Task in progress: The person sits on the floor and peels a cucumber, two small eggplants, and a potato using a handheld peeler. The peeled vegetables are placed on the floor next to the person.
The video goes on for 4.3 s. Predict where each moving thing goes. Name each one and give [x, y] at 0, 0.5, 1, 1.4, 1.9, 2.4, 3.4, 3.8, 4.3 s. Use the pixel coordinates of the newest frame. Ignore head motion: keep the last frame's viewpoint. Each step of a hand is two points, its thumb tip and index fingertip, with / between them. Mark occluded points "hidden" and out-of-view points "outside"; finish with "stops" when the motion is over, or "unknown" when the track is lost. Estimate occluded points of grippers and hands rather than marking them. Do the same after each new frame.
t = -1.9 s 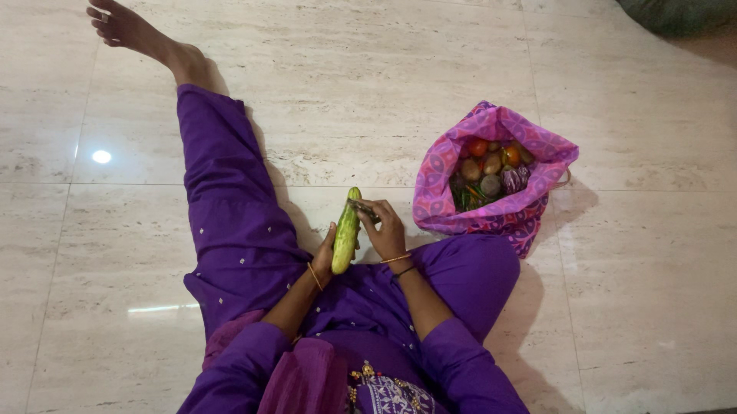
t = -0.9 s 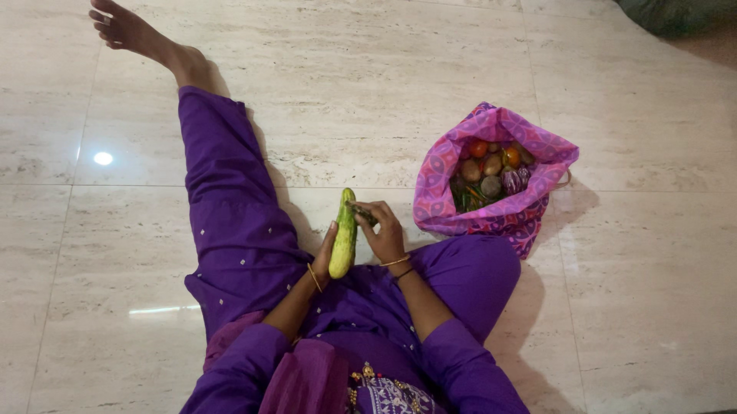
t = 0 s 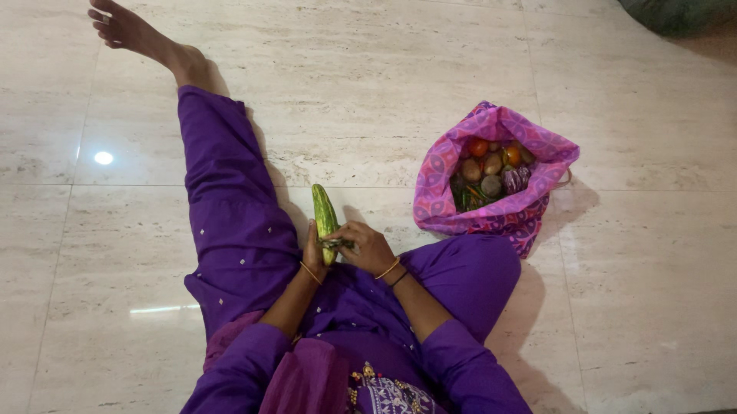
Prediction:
green cucumber: [325, 223] [347, 234] [317, 223] [347, 229] [318, 219] [349, 232] [343, 235] [321, 226] [344, 233]
small dark mottled peeler: [336, 243] [367, 212] [336, 240] [368, 211] [341, 241] [370, 210] [366, 211] [339, 243] [363, 213]
left hand: [310, 222]/[334, 222] [335, 223]/[357, 243] [303, 220]/[324, 218] [336, 226]/[356, 239] [309, 215]/[328, 217] [342, 227]/[352, 228] [333, 221]/[351, 233] [307, 215]/[327, 218] [332, 221]/[346, 228]
right hand: [337, 249]/[326, 238] [359, 214]/[359, 204] [333, 248]/[327, 236] [361, 213]/[360, 203] [337, 250]/[329, 236] [362, 212]/[363, 201] [358, 215]/[358, 203] [338, 250]/[326, 237] [356, 218]/[355, 204]

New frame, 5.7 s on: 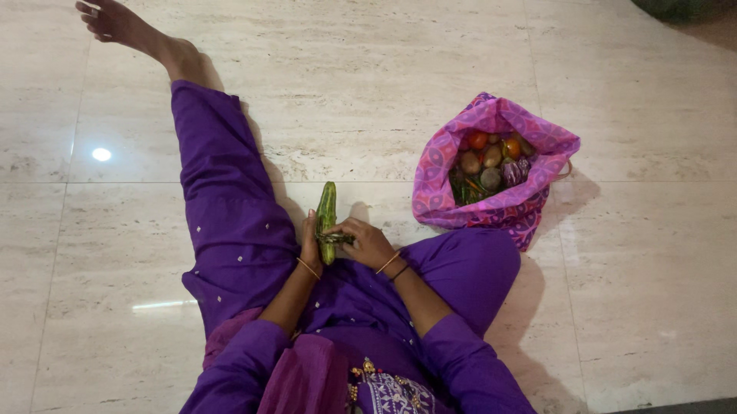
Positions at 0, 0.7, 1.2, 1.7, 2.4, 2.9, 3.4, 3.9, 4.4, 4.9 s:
green cucumber: [327, 222] [341, 227] [324, 217] [347, 222] [284, 161] stops
small dark mottled peeler: [336, 238] [358, 211] [340, 234] [404, 189] hidden hidden hidden [384, 211] [371, 210] [338, 227]
small purple striped eggplant: [511, 173] [511, 173] [511, 173] [511, 173] [511, 173] [508, 167] [500, 165] [364, 204] [336, 213] [339, 217]
left hand: [309, 212]/[325, 216] [331, 220]/[350, 216] [314, 212]/[337, 209] [344, 221]/[344, 214] [297, 181]/[280, 153] [310, 187]/[276, 158] [312, 192]/[289, 166] [349, 218]/[351, 203] [330, 208]/[338, 205] [329, 216]/[348, 218]
right hand: [343, 246]/[326, 232] [352, 216]/[352, 203] [336, 242]/[330, 229] [396, 193]/[401, 180] [513, 179]/[510, 165] [502, 182]/[522, 174] [505, 164]/[510, 161] [375, 213]/[374, 200] [369, 216]/[378, 186] [347, 230]/[336, 219]

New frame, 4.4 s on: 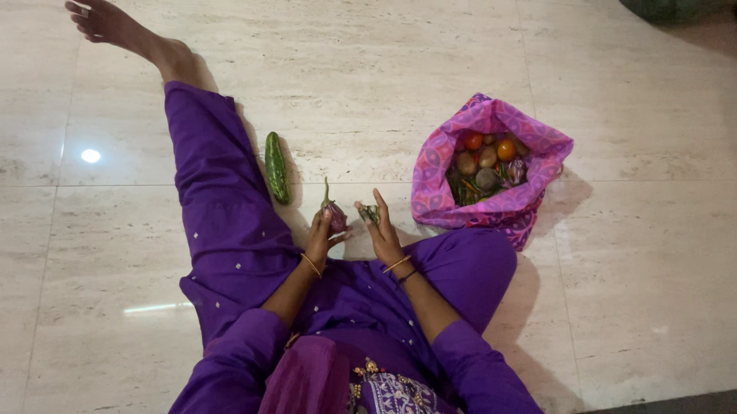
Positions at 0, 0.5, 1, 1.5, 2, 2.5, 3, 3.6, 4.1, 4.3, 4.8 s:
small dark mottled peeler: [368, 213] [335, 231] [349, 220] [365, 212] [341, 230] [352, 219] [365, 214] [367, 217] [349, 232] [365, 215] [353, 232]
small purple striped eggplant: [334, 217] [336, 221] [343, 224] [359, 229] [335, 216] [342, 221] [353, 228] [361, 231] [341, 219] [358, 235] [341, 219]
left hand: [327, 211]/[334, 207] [326, 219]/[344, 220] [333, 219]/[342, 212] [348, 224]/[357, 217] [321, 213]/[333, 202] [328, 212]/[339, 199] [348, 222]/[350, 210] [349, 225]/[358, 216] [328, 212]/[341, 214] [349, 219]/[363, 229] [329, 214]/[345, 215]
right hand: [366, 219]/[375, 189] [344, 234]/[333, 223] [353, 226]/[352, 217] [367, 216]/[365, 205] [351, 233]/[337, 221] [359, 226]/[345, 211] [370, 218]/[360, 202] [377, 222]/[364, 206] [359, 237]/[345, 223] [371, 221]/[363, 207] [359, 236]/[345, 220]

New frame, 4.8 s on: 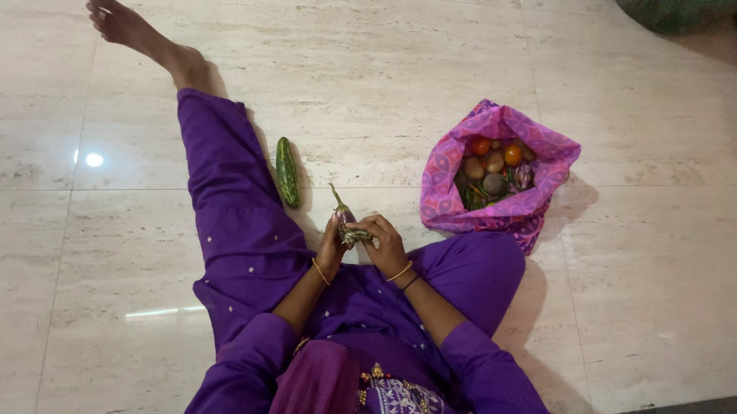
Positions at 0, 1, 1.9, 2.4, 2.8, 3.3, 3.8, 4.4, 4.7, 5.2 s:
small dark mottled peeler: [357, 235] [355, 234] [356, 232] [365, 229] [364, 224] [356, 236] [370, 219] [362, 232] stops
small purple striped eggplant: [346, 222] [349, 223] [350, 223] [347, 227] [352, 233] [341, 221] [359, 239] [351, 237] stops
left hand: [333, 217]/[349, 218] [336, 217]/[354, 222] [340, 216]/[352, 218] [334, 217]/[352, 216] [344, 219]/[359, 222] [326, 215]/[338, 209] [347, 222]/[368, 235] [337, 221]/[360, 228] stops
right hand: [363, 239]/[349, 223] [362, 237]/[348, 224] [365, 237]/[350, 222] [369, 232]/[357, 214] [371, 230]/[359, 214] [364, 243]/[346, 226] [374, 226]/[365, 211] [372, 234]/[354, 219] stops

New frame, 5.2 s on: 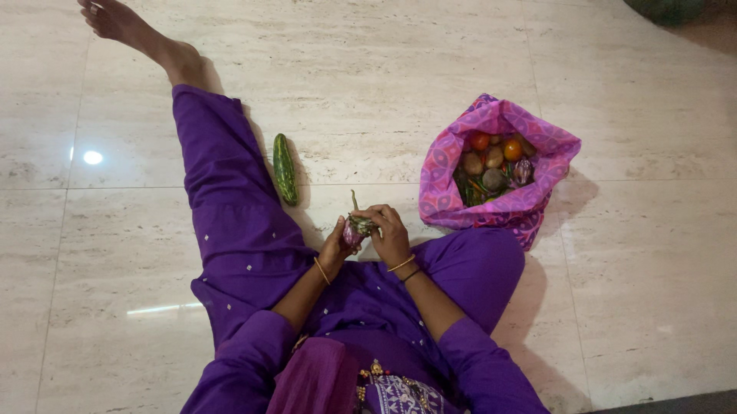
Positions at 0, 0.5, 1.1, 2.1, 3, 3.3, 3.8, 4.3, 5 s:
small dark mottled peeler: [363, 224] [355, 232] [364, 222] [356, 232] [353, 227] [349, 230] [347, 236] [362, 204] [365, 172]
small purple striped eggplant: [352, 230] [346, 221] [351, 231] [340, 223] [337, 226] [345, 228] [341, 223] [359, 210] [365, 198]
left hand: [340, 217]/[360, 225] [330, 215]/[348, 215] [337, 217]/[361, 233] [332, 214]/[345, 215] [325, 212]/[344, 218] [332, 216]/[354, 228] [327, 217]/[346, 221] [346, 198]/[364, 201] [349, 187]/[366, 190]
right hand: [375, 230]/[356, 212] [364, 238]/[347, 221] [370, 227]/[357, 213] [362, 240]/[347, 219] [360, 234]/[346, 213] [360, 234]/[344, 219] [353, 242]/[340, 226] [371, 217]/[363, 194] [374, 182]/[373, 170]

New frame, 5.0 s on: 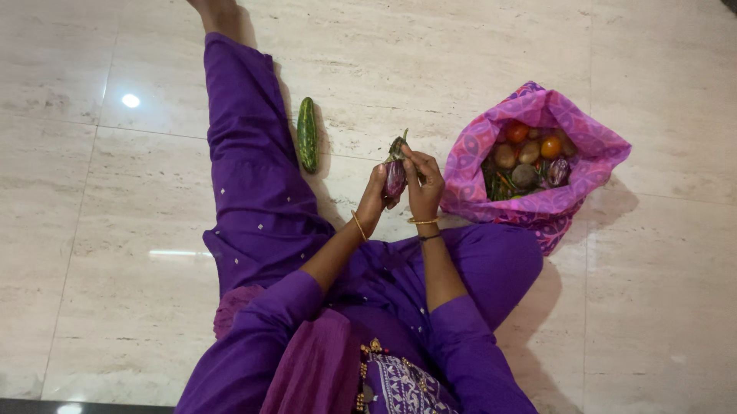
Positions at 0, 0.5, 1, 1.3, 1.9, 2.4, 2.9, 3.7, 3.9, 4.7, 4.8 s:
small dark mottled peeler: [398, 149] [394, 170] [401, 172] [391, 183] [396, 183] [392, 183] [370, 192] [386, 186] [369, 195] [393, 186] [390, 188]
small purple striped eggplant: [394, 177] [384, 181] [385, 183] [372, 168] [382, 176] [383, 184] [362, 180] [374, 189] [362, 184] [376, 189] [373, 189]
left hand: [380, 163]/[396, 169] [378, 161]/[384, 162] [374, 164]/[383, 170] [374, 160]/[372, 161] [361, 162]/[380, 155] [368, 166]/[392, 176] [341, 169]/[366, 169] [353, 172]/[378, 176] [340, 172]/[364, 172] [355, 170]/[380, 191] [352, 172]/[379, 180]
right hand: [406, 161]/[407, 149] [402, 178]/[401, 166] [399, 180]/[405, 160] [390, 190]/[394, 172] [397, 187]/[397, 171] [401, 188]/[395, 170] [381, 200]/[371, 178] [391, 193]/[385, 170] [381, 201]/[367, 185] [395, 193]/[393, 169] [394, 197]/[390, 172]

